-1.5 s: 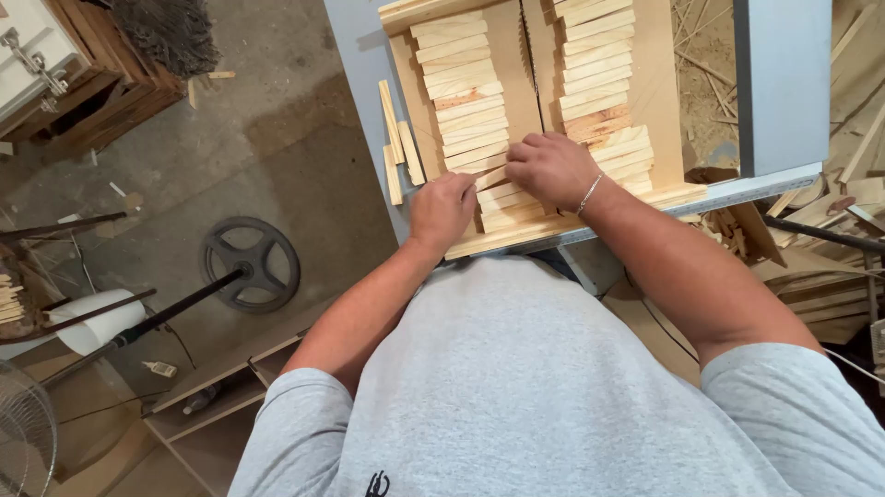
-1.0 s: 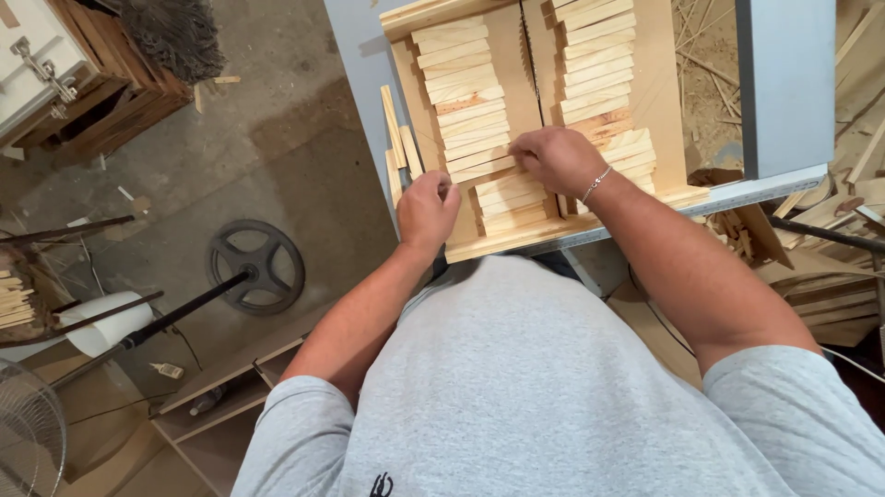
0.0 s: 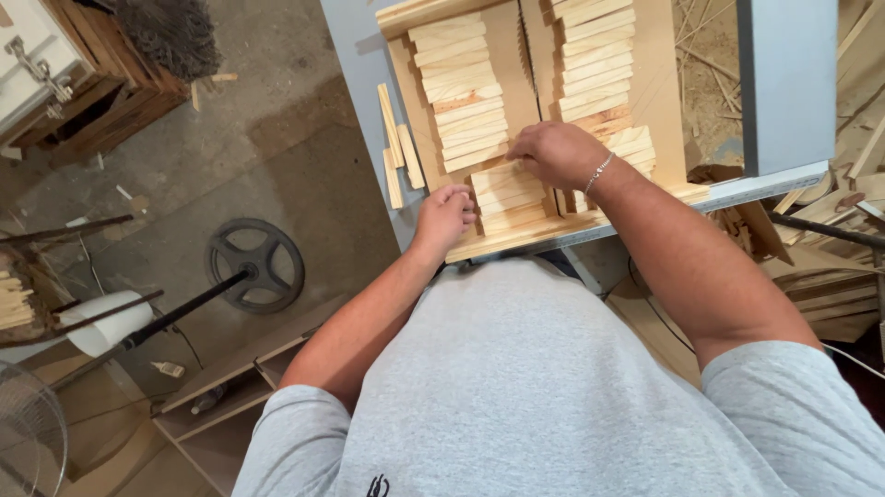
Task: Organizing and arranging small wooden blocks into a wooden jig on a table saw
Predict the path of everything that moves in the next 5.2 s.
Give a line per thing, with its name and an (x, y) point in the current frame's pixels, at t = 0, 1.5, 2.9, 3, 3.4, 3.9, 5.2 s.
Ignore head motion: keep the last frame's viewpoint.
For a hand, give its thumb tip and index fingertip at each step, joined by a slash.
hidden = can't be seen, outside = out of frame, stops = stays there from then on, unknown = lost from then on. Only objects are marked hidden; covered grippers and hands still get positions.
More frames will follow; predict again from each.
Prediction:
bunch of pale wooden blocks: (628, 155) (627, 164) (631, 156) (631, 156) (631, 156) (631, 156) (645, 169)
left hand: (463, 197)/(468, 189) (449, 175)/(448, 162) (472, 172)/(463, 168) (472, 173)/(466, 169) (473, 169)/(467, 162) (471, 165)/(469, 146) (604, 212)/(631, 172)
right hand: (520, 163)/(517, 160) (645, 143)/(650, 146) (519, 152)/(528, 151) (520, 151)/(531, 152) (521, 154)/(525, 156) (516, 151)/(509, 140) (688, 179)/(696, 160)

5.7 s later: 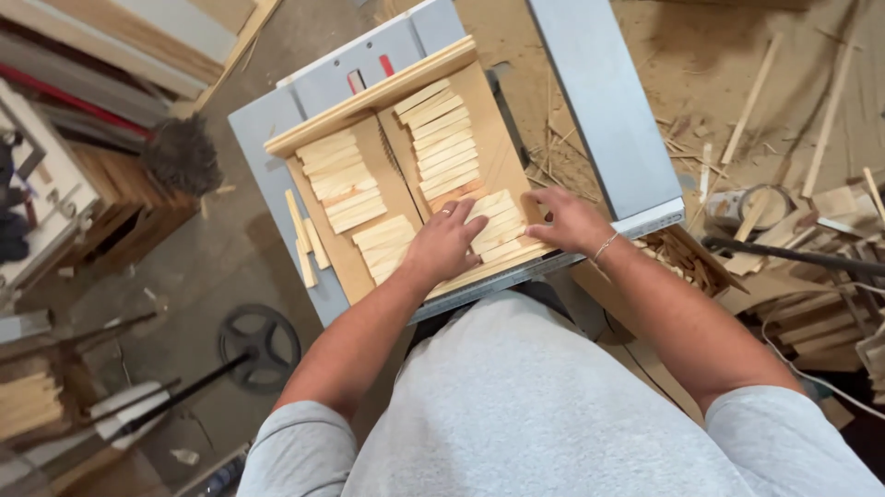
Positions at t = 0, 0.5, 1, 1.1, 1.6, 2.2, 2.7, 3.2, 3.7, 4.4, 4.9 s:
bunch of pale wooden blocks: (498, 222) (532, 214) (531, 212) (530, 214) (532, 211) (532, 214) (557, 202) (645, 172) stops
left hand: (477, 262)/(485, 221) (514, 250)/(524, 206) (515, 249)/(523, 208) (515, 248)/(523, 208) (515, 245)/(526, 204) (512, 247)/(523, 208) (539, 238)/(551, 196) (619, 205)/(642, 164) (629, 212)/(643, 167) (617, 208)/(638, 168) (618, 208)/(638, 167)
right hand: (528, 232)/(528, 193) (545, 192)/(546, 196) (543, 178)/(551, 196) (542, 176)/(551, 195) (546, 173)/(547, 192) (545, 187)/(546, 201) (575, 173)/(572, 189) (665, 145)/(676, 156) (680, 175)/(691, 175) (669, 208)/(668, 201) (693, 190)/(695, 178)

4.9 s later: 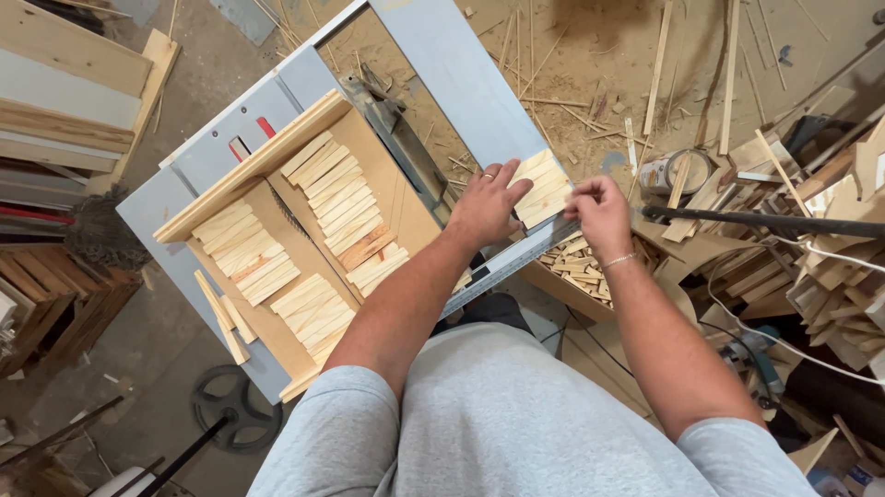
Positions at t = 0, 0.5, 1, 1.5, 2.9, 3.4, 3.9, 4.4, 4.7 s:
pair of pale wooden blocks: hidden hidden (371, 268) (393, 251) (505, 153) (501, 150) (497, 160) stops
small bunch of reddish-streaked wooden blocks: hidden (384, 295) (384, 295) (384, 295) (428, 237) (431, 240) (463, 136) (505, 125) (484, 130)
left hand: (518, 229)/(527, 186) (370, 207)/(352, 189) (355, 291)/(344, 279) (375, 291)/(372, 274) (430, 272)/(415, 240) (429, 272)/(418, 241) (466, 169)/(452, 128) (506, 151)/(501, 114) (464, 217)/(458, 197)
right hand: (579, 202)/(579, 190) (514, 224)/(517, 205) (400, 273)/(392, 240) (424, 227)/(434, 206) (525, 146)/(522, 135) (521, 129)/(517, 122) (519, 134)/(508, 127) (515, 115)/(510, 85) (487, 121)/(488, 85)

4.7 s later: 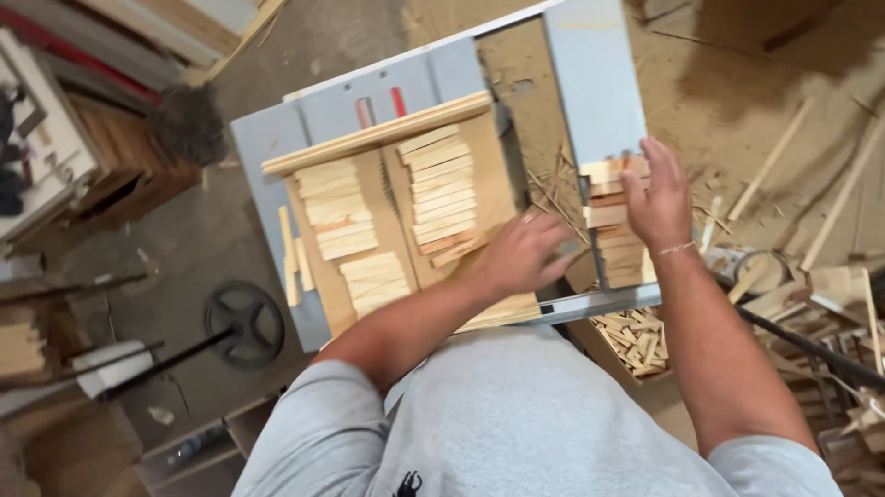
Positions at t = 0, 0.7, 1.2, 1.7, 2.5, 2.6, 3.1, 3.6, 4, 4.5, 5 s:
bunch of pale and reddish wooden blocks: (447, 228) (448, 233) (451, 244) (462, 243) (592, 118) (596, 117) (608, 136) stops
bunch of pale wooden blocks: (436, 159) (436, 159) (436, 159) (436, 159) (436, 159) (436, 159) (436, 159) (436, 159) (437, 166) (436, 177) (482, 163)
left hand: (569, 262)/(572, 240) (416, 253)/(418, 234) (418, 253)/(422, 228) (420, 240)/(425, 230) (553, 194)/(540, 180) (568, 155)/(551, 146) (568, 140)/(573, 152) (573, 164)/(568, 162) (406, 161)/(403, 153) (389, 237)/(390, 233) (401, 253)/(397, 247)
right hand: (623, 175)/(641, 142) (444, 280)/(424, 223) (450, 281)/(421, 228) (450, 283)/(430, 229) (587, 160)/(569, 86) (587, 146)/(576, 78) (605, 129)/(590, 107) (628, 134)/(628, 97) (470, 225)/(451, 167) (432, 214)/(392, 161) (481, 206)/(445, 150)

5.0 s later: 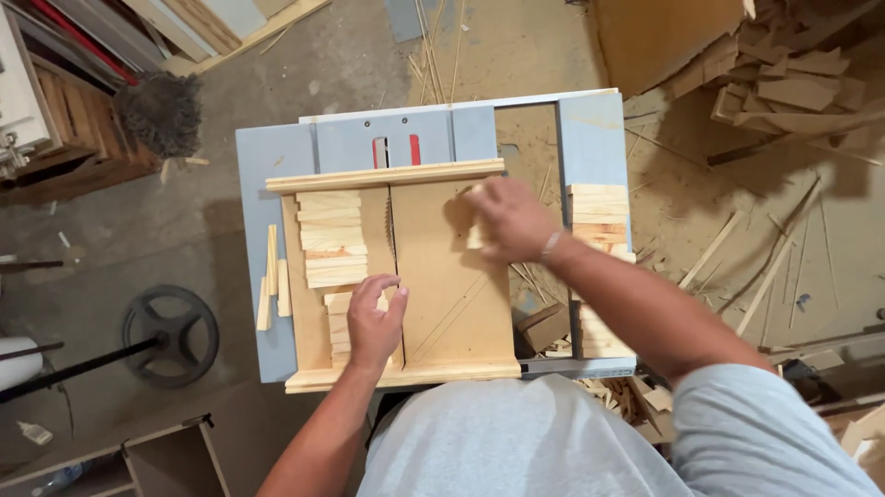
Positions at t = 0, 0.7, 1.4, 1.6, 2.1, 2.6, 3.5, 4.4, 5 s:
bunch of pale wooden blocks: (489, 217) (587, 143) (590, 154) stops
bunch of wooden blocks with a red knot: (335, 260) (335, 260) (335, 260) (335, 260) (335, 260) (328, 257) (331, 254) (310, 257) (311, 257)
left hand: (403, 290)/(400, 283) (383, 305)/(380, 297) (335, 332)/(339, 329) (310, 332)/(313, 339) (305, 316)/(295, 293) (311, 266)/(301, 242) (298, 242)/(297, 225) (251, 222)/(261, 201) (218, 222)/(261, 205)
right hand: (485, 257)/(462, 200) (577, 181)/(557, 110) (581, 179)/(578, 129) (580, 176)/(580, 125) (409, 326)/(414, 292) (376, 363)/(361, 308) (325, 287)/(312, 241) (300, 230)/(328, 194) (344, 231)/(347, 224)

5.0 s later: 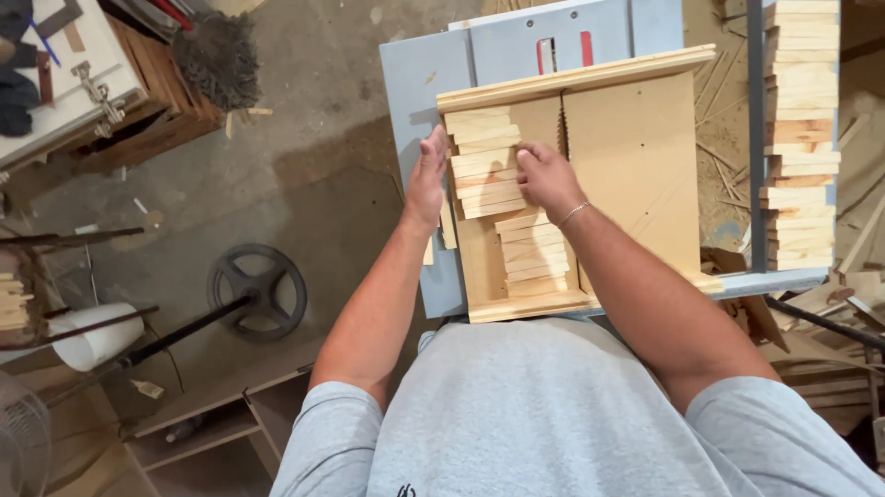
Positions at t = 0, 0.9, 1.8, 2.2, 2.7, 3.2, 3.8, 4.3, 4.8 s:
bunch of wooden blocks with a red knot: (488, 184) (477, 191) (626, 207) (658, 238) (663, 229) stops
row of pencil-marked wooden blocks: (532, 254) (532, 254) (532, 254) (532, 254) (529, 254) (537, 254) (544, 252) stops
left hand: (424, 143)/(440, 127) (443, 186)/(444, 162) (486, 232)/(481, 215) (515, 223)/(512, 217) (506, 265)/(495, 272) (525, 276)/(515, 288) (529, 279)/(519, 285) (517, 279)/(519, 278) (512, 242)/(501, 234)
right hand: (523, 151)/(516, 145) (475, 228)/(447, 177) (596, 240)/(580, 178) (632, 275)/(620, 209) (529, 226)/(520, 210) (539, 222)/(536, 219) (546, 218)/(542, 216) (547, 219)/(545, 216) (660, 191)/(655, 183)

